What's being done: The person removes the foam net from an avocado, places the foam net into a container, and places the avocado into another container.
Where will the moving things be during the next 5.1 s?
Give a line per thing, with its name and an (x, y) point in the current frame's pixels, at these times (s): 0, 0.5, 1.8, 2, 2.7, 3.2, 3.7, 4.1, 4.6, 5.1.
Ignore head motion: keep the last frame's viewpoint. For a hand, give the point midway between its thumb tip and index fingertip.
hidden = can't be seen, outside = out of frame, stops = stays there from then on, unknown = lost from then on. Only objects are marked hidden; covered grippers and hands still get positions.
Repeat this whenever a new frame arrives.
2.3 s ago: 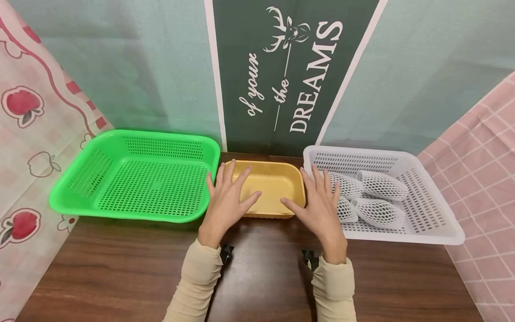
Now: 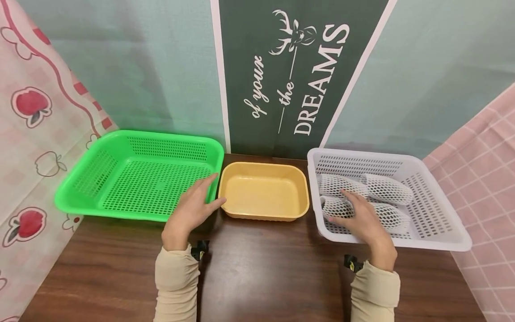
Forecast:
dark green avocado: (338, 207) (338, 207) (337, 212) (338, 211) (344, 199) (349, 201) (338, 203) (326, 208) (304, 217) (275, 231)
white foam net: (336, 207) (336, 207) (336, 212) (336, 211) (341, 198) (347, 201) (336, 202) (324, 209) (302, 219) (272, 232)
right hand: (342, 205) (342, 211) (341, 216) (342, 213) (352, 199) (356, 202) (343, 203) (328, 205) (305, 216) (278, 230)

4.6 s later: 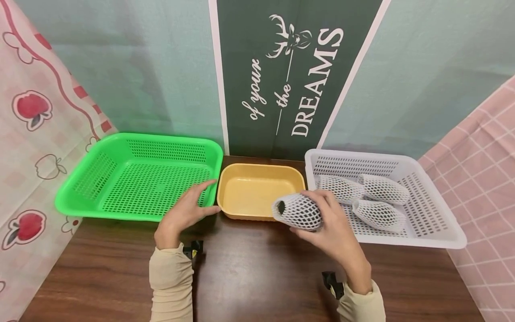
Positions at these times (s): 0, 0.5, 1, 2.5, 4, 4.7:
dark green avocado: (301, 212) (274, 227) (265, 239) (269, 245) (274, 242) (271, 240)
white foam net: (299, 212) (272, 228) (263, 239) (268, 245) (274, 242) (273, 240)
left hand: (221, 194) (226, 194) (247, 198) (261, 236) (256, 243) (262, 244)
right hand: (303, 215) (277, 230) (268, 242) (275, 249) (283, 247) (283, 248)

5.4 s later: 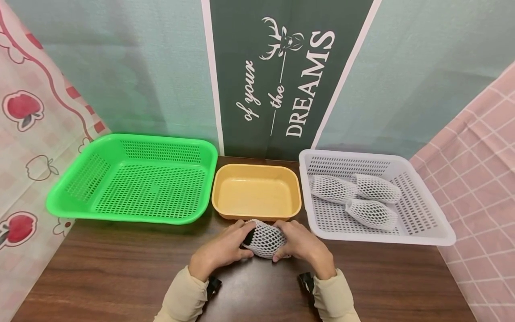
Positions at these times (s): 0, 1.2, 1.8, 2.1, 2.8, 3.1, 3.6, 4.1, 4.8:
dark green avocado: (263, 240) (260, 240) (256, 238) (255, 233) (245, 221) (242, 217) (234, 212) (217, 201) (199, 192)
white foam net: (266, 240) (266, 240) (264, 238) (264, 234) (261, 220) (260, 216) (268, 209) (277, 192) (276, 200)
left hand: (261, 243) (261, 241) (257, 241) (257, 235) (249, 223) (245, 219) (241, 214) (223, 201) (203, 191)
right hand: (277, 249) (277, 248) (274, 244) (274, 239) (275, 222) (279, 217) (288, 210) (297, 201) (293, 203)

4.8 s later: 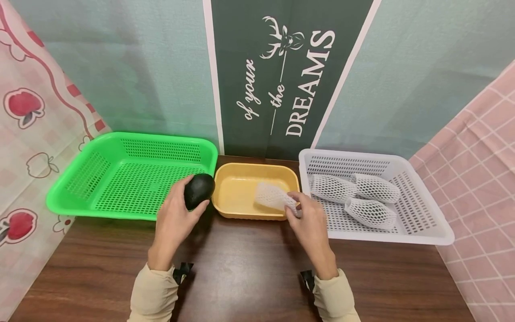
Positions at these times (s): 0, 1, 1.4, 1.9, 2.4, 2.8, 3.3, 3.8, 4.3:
dark green avocado: (199, 191) (188, 194) (188, 194) (189, 194) (190, 196) (191, 196) (191, 199) stops
white foam net: (276, 199) (274, 196) (272, 202) (264, 192) (256, 203) stops
left hand: (203, 190) (190, 194) (191, 194) (191, 194) (192, 193) (194, 192) (193, 196) (196, 194) (205, 195)
right hand: (292, 202) (286, 211) (282, 216) (284, 207) (282, 213) (282, 212) (281, 212) (285, 208) (314, 198)

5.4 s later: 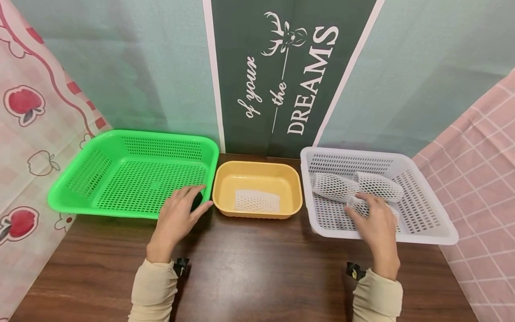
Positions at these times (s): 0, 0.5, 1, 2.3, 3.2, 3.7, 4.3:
dark green avocado: (369, 210) (369, 210) (369, 210) (366, 203) (352, 191) (321, 202) (290, 214)
white foam net: (364, 208) (364, 208) (364, 208) (360, 201) (337, 189) hidden (284, 212)
right hand: (360, 202) (356, 202) (365, 205) (380, 208) (370, 193) (336, 202) (304, 217)

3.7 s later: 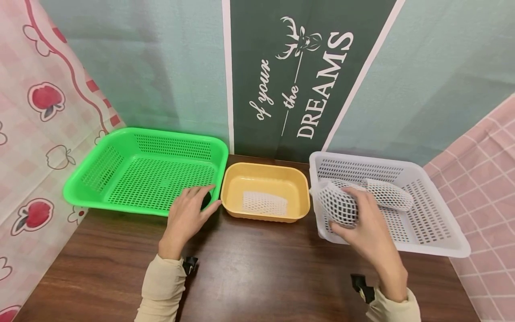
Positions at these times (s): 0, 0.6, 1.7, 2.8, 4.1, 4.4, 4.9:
dark green avocado: (341, 207) (307, 219) (270, 241) (277, 240) (275, 242) (273, 240) (268, 241)
white foam net: (338, 204) (303, 217) (266, 240) (273, 239) stops
left hand: (221, 194) (221, 195) (226, 199) (251, 225) (261, 247) (266, 243) (266, 242)
right hand: (344, 208) (312, 221) (274, 244) (282, 247) stops

